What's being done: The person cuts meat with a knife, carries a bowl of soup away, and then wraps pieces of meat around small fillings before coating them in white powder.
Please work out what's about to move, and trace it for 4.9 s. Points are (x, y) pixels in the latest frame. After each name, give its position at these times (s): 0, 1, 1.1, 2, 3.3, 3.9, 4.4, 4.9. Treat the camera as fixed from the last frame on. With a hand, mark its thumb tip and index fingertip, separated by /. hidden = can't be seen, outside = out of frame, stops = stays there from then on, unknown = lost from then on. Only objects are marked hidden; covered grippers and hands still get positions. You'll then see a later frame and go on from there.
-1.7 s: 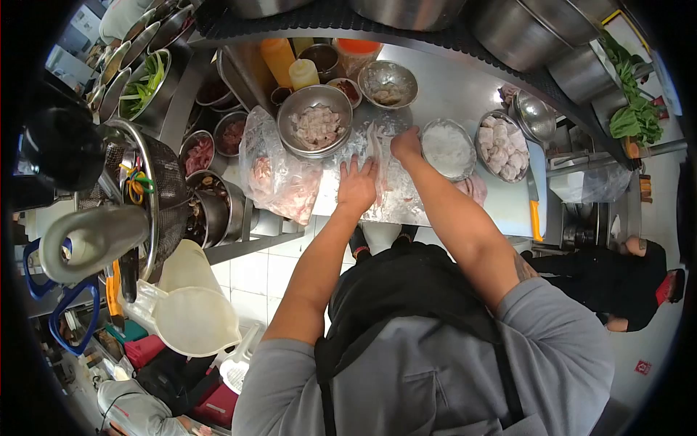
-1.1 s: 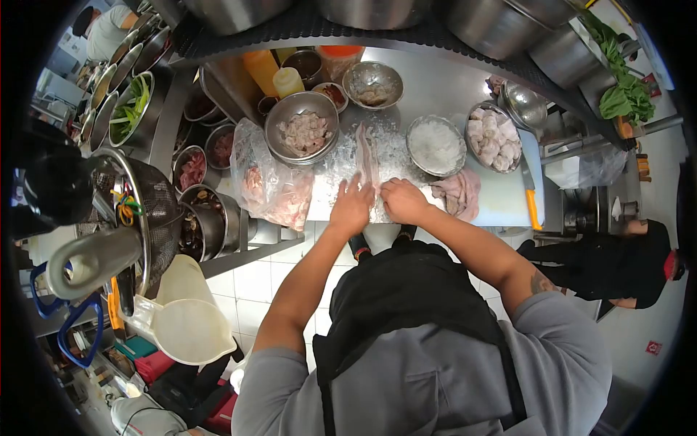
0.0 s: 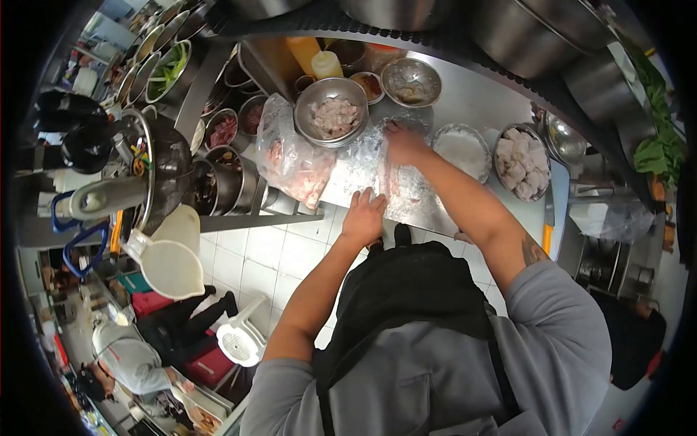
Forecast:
clear plastic bag of raw meat: (292, 156) (302, 181) (305, 179) (295, 179) (292, 174) (294, 178) (283, 146) (291, 155)
left hand: (374, 217)/(384, 200) (283, 161)/(279, 158) (289, 149)/(285, 145) (273, 144)/(265, 143) (248, 129)/(254, 126) (258, 142)/(252, 136) (287, 158)/(290, 145) (291, 169)/(288, 156)
right hand: (393, 147)/(389, 133) (319, 173)/(319, 170) (319, 174)/(320, 171) (274, 155)/(271, 147) (241, 106)/(249, 103) (248, 147)/(246, 134) (295, 186)/(297, 183) (303, 201)/(303, 197)

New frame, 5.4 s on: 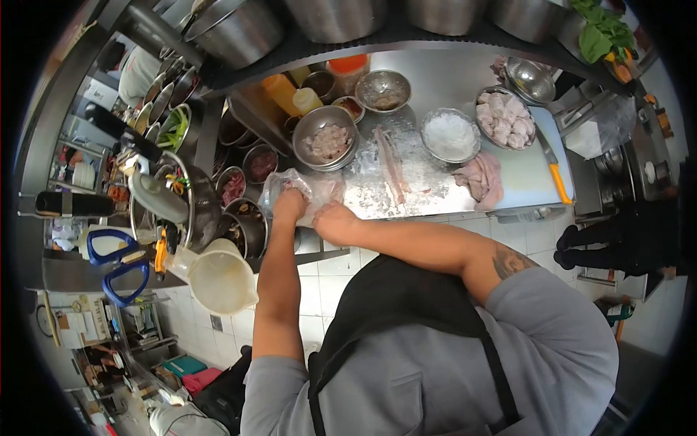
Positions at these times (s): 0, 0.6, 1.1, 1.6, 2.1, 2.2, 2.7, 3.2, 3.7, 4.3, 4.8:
left hand: (303, 198)/(296, 194) (291, 189)/(289, 186) (308, 202)/(301, 197) (306, 200)/(300, 197) (302, 199)/(297, 198) (302, 198)/(297, 197) (314, 194)/(313, 194) (412, 189)/(405, 189) (405, 192)/(401, 195) (393, 202)/(390, 210) (402, 205)/(396, 196)
right hand: (326, 230)/(325, 227) (329, 222)/(326, 218) (332, 226)/(328, 221) (334, 225)/(329, 220) (338, 228)/(332, 223) (338, 227)/(333, 222) (387, 148)/(383, 149) (391, 138)/(391, 140) (389, 130)/(389, 131) (375, 134)/(375, 136) (393, 143)/(388, 148)

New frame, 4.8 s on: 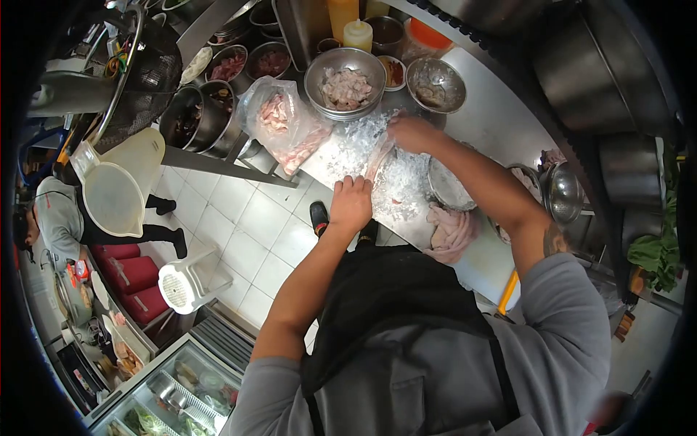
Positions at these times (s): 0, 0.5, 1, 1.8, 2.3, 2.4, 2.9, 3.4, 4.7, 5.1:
left hand: (365, 198)/(366, 186) (359, 203)/(362, 187) (361, 209)/(368, 189) (362, 205)/(369, 187) (314, 180)/(312, 165) (304, 177)/(302, 162) (280, 190)/(279, 180) (280, 204)/(280, 196) (268, 107)/(269, 105) (251, 91)/(253, 86)
right hand: (403, 137)/(396, 137) (395, 162)/(387, 157) (390, 183)/(387, 170) (455, 199)/(456, 195) (456, 181)/(453, 174) (454, 191)/(452, 187) (438, 167)/(436, 165) (389, 137)/(396, 119) (465, 183)/(470, 175) (407, 146)/(410, 133)

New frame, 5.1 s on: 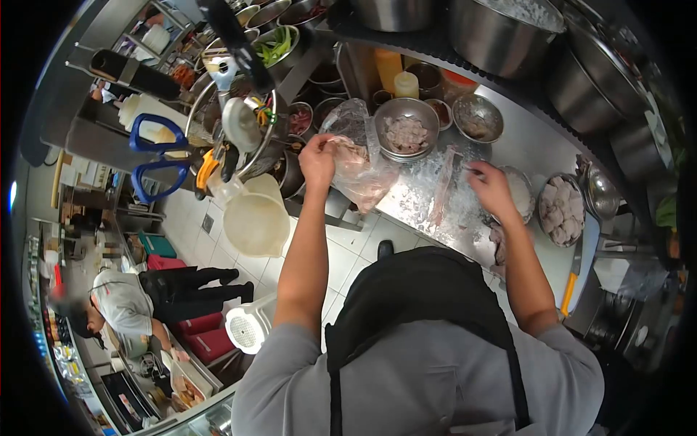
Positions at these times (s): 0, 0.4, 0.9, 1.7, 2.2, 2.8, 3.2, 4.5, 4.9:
clear plastic bag of raw meat: (359, 161) (354, 172) (354, 162) (351, 171) (355, 185) (353, 173) (356, 169) (365, 174) (365, 174)
thin strip of raw meat: (342, 146) (334, 143) hidden hidden hidden (353, 144) hidden hidden (402, 101)
left hand: (332, 144)/(332, 139) (326, 134)/(326, 131) (357, 160)/(350, 154) (338, 173)/(339, 168) (345, 160)/(346, 152) (339, 147)/(340, 146) (347, 156)/(349, 148) (385, 131)/(387, 125) (397, 114)/(396, 108)
right hand: (468, 176)/(468, 165) (342, 159)/(343, 156) (363, 195)/(355, 182) (354, 164)/(355, 163) (341, 157)/(347, 156) (360, 127)/(358, 136) (416, 144)/(419, 137) (417, 130)/(416, 128) (411, 95)/(409, 94)

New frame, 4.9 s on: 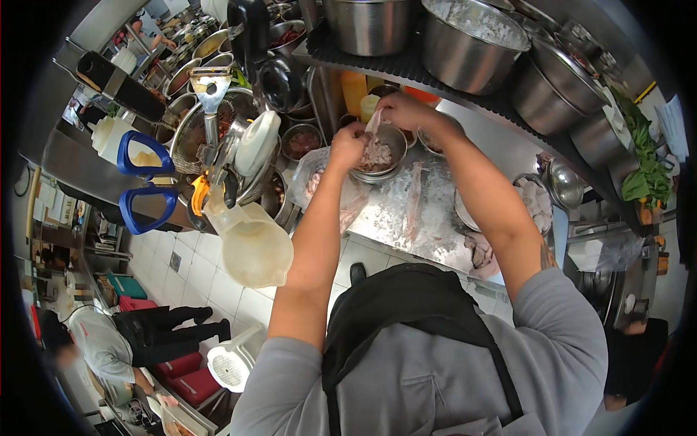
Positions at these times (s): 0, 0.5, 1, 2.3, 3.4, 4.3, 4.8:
thin strip of raw meat: (372, 123) (372, 134) (364, 141) (411, 201) (413, 202) (413, 199) (417, 194)
left hand: (368, 136)/(366, 130) (368, 134)/(369, 129) (351, 127)/(349, 123) (404, 228)/(403, 227) (410, 245)/(413, 229) stops
right hand: (382, 116)/(379, 115) (374, 135)/(367, 128) (376, 158)/(375, 160) (420, 172)/(419, 173) (423, 204)/(416, 197) (427, 177)/(420, 172) (427, 226)/(422, 217)

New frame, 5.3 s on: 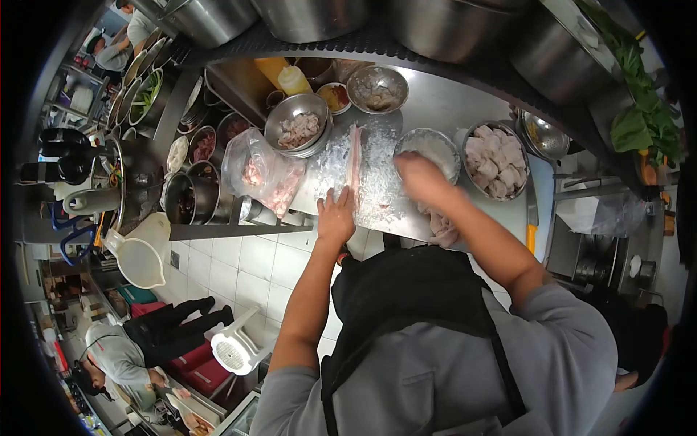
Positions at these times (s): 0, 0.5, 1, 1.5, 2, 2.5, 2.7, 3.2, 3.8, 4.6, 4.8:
left hand: (345, 212)/(348, 193) (417, 177)/(413, 174) (420, 156)/(423, 154) (355, 169)/(350, 160) (356, 181)/(345, 163) (341, 201)/(335, 189) (333, 208)/(328, 197) (355, 213)/(341, 193) (368, 216)/(350, 193) (361, 219)/(346, 199) (344, 222)/(330, 207)
right hand: (407, 174)/(398, 168) (436, 173)/(437, 169) (427, 158)/(427, 155) (361, 152)/(358, 145) (406, 143)/(399, 139) (420, 166)/(421, 161) (376, 172)/(373, 168) (350, 182)/(342, 172) (356, 156)/(348, 138) (380, 108)/(373, 104) (382, 104)/(379, 101)

